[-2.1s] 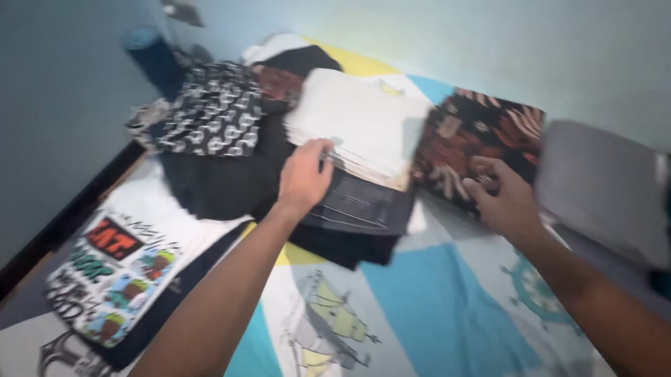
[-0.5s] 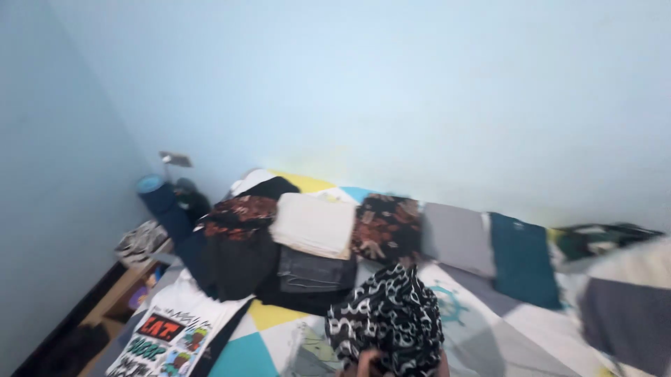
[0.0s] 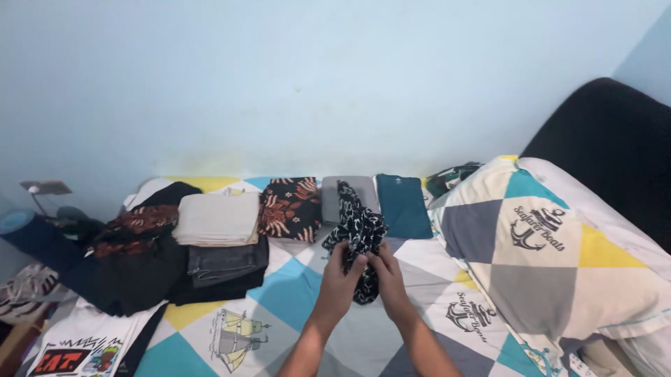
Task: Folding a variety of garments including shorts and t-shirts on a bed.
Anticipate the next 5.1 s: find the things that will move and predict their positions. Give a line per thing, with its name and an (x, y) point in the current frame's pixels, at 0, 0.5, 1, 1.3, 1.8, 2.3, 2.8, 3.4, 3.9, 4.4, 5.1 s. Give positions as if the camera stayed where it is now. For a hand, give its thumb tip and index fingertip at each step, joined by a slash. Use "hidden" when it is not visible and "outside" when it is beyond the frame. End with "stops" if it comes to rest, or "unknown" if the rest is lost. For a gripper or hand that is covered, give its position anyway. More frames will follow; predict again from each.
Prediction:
black and white patterned shorts: (358, 237) (392, 286) (376, 281) (389, 252) (382, 211) (402, 230) (406, 242) (389, 223) (398, 206) (422, 202) (423, 241)
left hand: (362, 255)/(356, 243) (377, 266)/(378, 255) (309, 250)/(308, 245) (296, 216)/(302, 210) (322, 179)/(330, 139) (388, 175)/(418, 143) (335, 167)/(339, 145) (302, 155)/(292, 152) (314, 151)/(314, 149) (328, 126)/(306, 133) (350, 141)/(341, 142)
right hand: (374, 255)/(369, 244) (410, 264)/(406, 246) (470, 254)/(473, 243) (491, 230)/(483, 223) (476, 194)/(461, 163) (415, 185)/(405, 174) (482, 161)/(469, 163) (497, 180)/(482, 178) (521, 154)/(514, 147) (562, 133)/(554, 133) (520, 154)/(512, 139)

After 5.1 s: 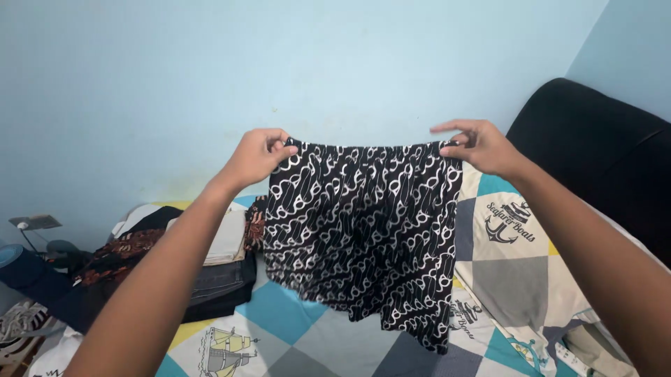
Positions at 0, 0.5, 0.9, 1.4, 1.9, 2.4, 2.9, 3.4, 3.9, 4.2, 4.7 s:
black and white patterned shorts: (363, 232) (346, 221) (360, 234) (369, 236) (360, 214) (363, 222) (351, 234) (361, 230) (352, 232) (326, 230) (340, 215)
left hand: (295, 151)/(289, 153) (306, 168)/(300, 165) (298, 162)/(300, 163) (333, 134)/(330, 139) (363, 135)/(364, 132) (364, 163)/(350, 137) (356, 153)/(343, 150) (371, 161)/(360, 140) (388, 155)/(381, 134) (389, 146)/(380, 127) (386, 120)/(373, 102)
right hand: (440, 153)/(434, 142) (439, 151)/(437, 148) (448, 172)/(442, 172) (401, 136)/(404, 138) (369, 132)/(371, 126) (377, 142)/(372, 131) (393, 149)/(390, 142) (380, 149)/(376, 142) (386, 175)/(389, 159) (367, 197)/(362, 190) (358, 243)/(355, 224)

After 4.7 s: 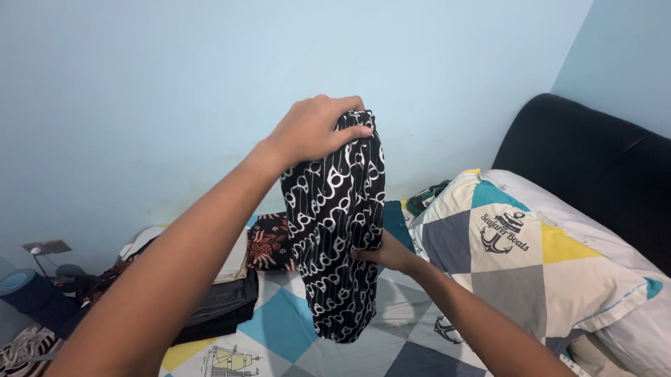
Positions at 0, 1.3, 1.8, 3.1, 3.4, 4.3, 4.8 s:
black and white patterned shorts: (335, 228) (339, 207) (373, 248) (370, 281) (360, 291) stops
left hand: (372, 132)/(360, 116) (300, 94)/(283, 94) (284, 212)/(281, 201) (313, 313)/(309, 303) (324, 303)/(321, 294) (345, 306)/(330, 287) (343, 308)/(330, 289)
right hand: (353, 256)/(351, 237) (416, 230)/(411, 214) (453, 242)/(455, 234) (421, 313)/(417, 310) (388, 310)/(386, 298) (365, 277)/(368, 260) (392, 291)/(394, 276)

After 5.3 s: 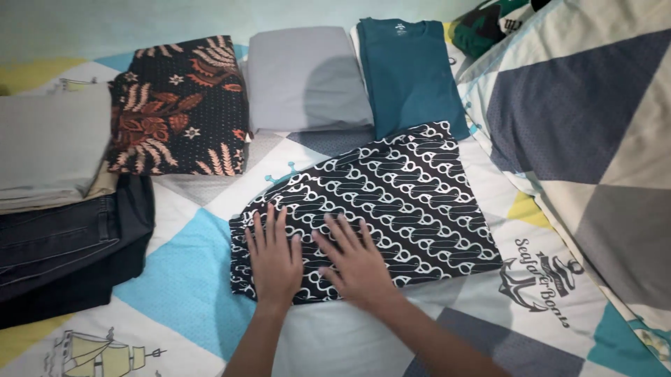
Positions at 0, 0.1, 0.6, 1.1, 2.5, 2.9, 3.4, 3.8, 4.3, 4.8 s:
left hand: (301, 237)/(284, 208) (305, 239)/(281, 208) (312, 243)/(281, 209) (297, 238)/(278, 208) (297, 240)/(281, 210) (298, 243)/(281, 213) (298, 240)/(283, 208) (328, 216)/(319, 184) (421, 155)/(411, 121) (416, 146)/(428, 129)
right hand: (325, 263)/(323, 226) (331, 266)/(328, 230) (405, 234)/(414, 201) (347, 188)/(341, 155) (412, 215)/(424, 182) (298, 245)/(286, 211) (410, 167)/(413, 138) (451, 219)/(484, 202) (442, 252)/(462, 247) (453, 252)/(464, 254)

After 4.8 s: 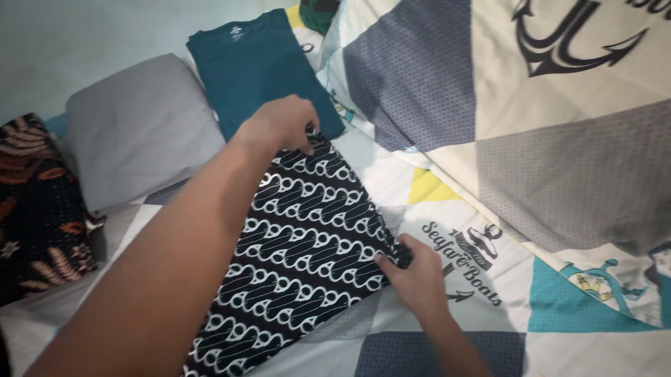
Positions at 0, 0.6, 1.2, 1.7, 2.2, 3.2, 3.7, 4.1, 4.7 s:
black and white patterned shorts: (283, 257) (205, 278) (172, 293) (193, 279) (193, 279) (186, 292) (196, 304) (115, 286) (16, 178)
left hand: (308, 153)/(316, 130) (157, 195)/(173, 185) (87, 273)/(95, 263) (167, 271)/(111, 241) (176, 252)/(152, 227) (125, 327)/(114, 324) (123, 329)/(143, 315) outside/(19, 295) outside
right hand: (377, 258)/(390, 256) (242, 339)/(248, 316) outside (201, 251)/(191, 216) (193, 235)/(182, 202) (229, 270)/(255, 235) (242, 259)/(245, 247) (178, 223)/(181, 208) (60, 141)/(74, 137)

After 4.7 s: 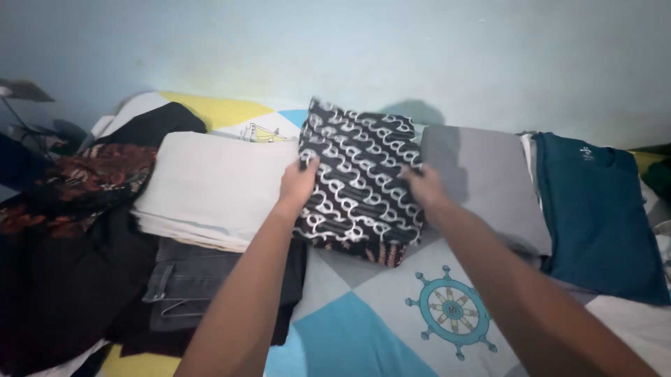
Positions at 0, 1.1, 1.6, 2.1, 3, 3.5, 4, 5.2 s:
left hand: (314, 156)/(310, 159) (218, 323)/(220, 311) outside outside outside outside unknown
right hand: (404, 168)/(405, 167) (350, 316)/(357, 271) outside/(93, 313) outside outside outside unknown

